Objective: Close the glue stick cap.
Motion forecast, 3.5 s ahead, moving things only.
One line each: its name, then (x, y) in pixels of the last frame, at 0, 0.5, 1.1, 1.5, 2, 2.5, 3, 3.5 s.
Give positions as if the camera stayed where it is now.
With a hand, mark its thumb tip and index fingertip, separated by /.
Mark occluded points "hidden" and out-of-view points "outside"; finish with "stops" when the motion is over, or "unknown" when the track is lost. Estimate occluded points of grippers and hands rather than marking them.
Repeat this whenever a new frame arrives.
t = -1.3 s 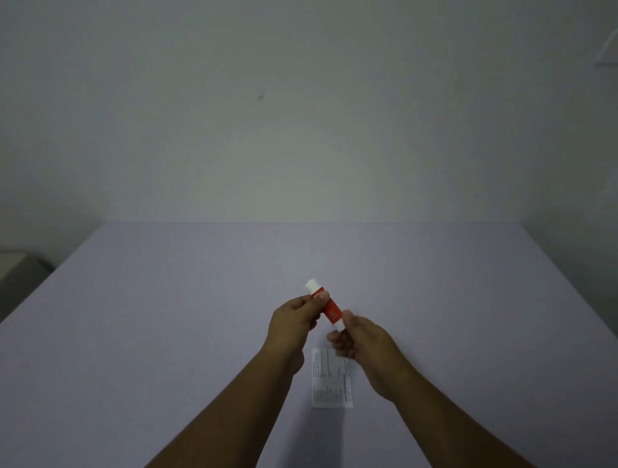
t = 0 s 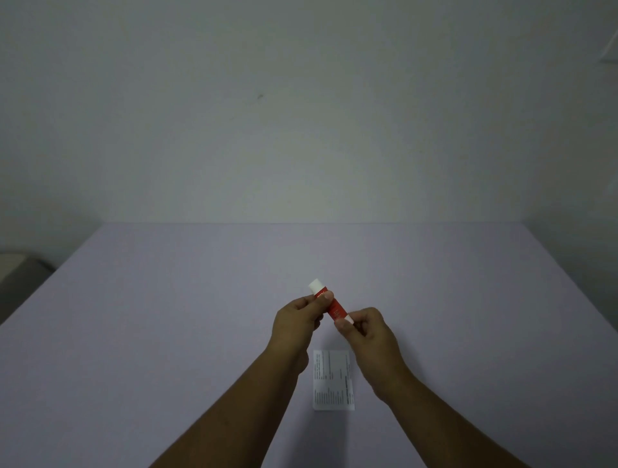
red and white glue stick: (332, 304) (333, 306) (348, 311) (339, 324) (334, 325) (335, 318) stops
small white glue cap: hidden hidden (306, 320) (306, 319) (310, 299) (325, 294) (336, 299) (333, 303)
left hand: (327, 292)/(323, 296) (329, 293)/(324, 298) (291, 310)/(289, 295) (307, 317)/(309, 311) (310, 300)/(313, 298) (329, 296)/(329, 286) (338, 303)/(337, 296) (334, 309)/(334, 300)
right hand: (338, 316)/(344, 318) (330, 322)/(345, 320) (349, 320)/(347, 326) (342, 335)/(340, 336) (336, 332)/(337, 329) (335, 327)/(334, 326) (332, 321)/(331, 316) (333, 321)/(331, 316)

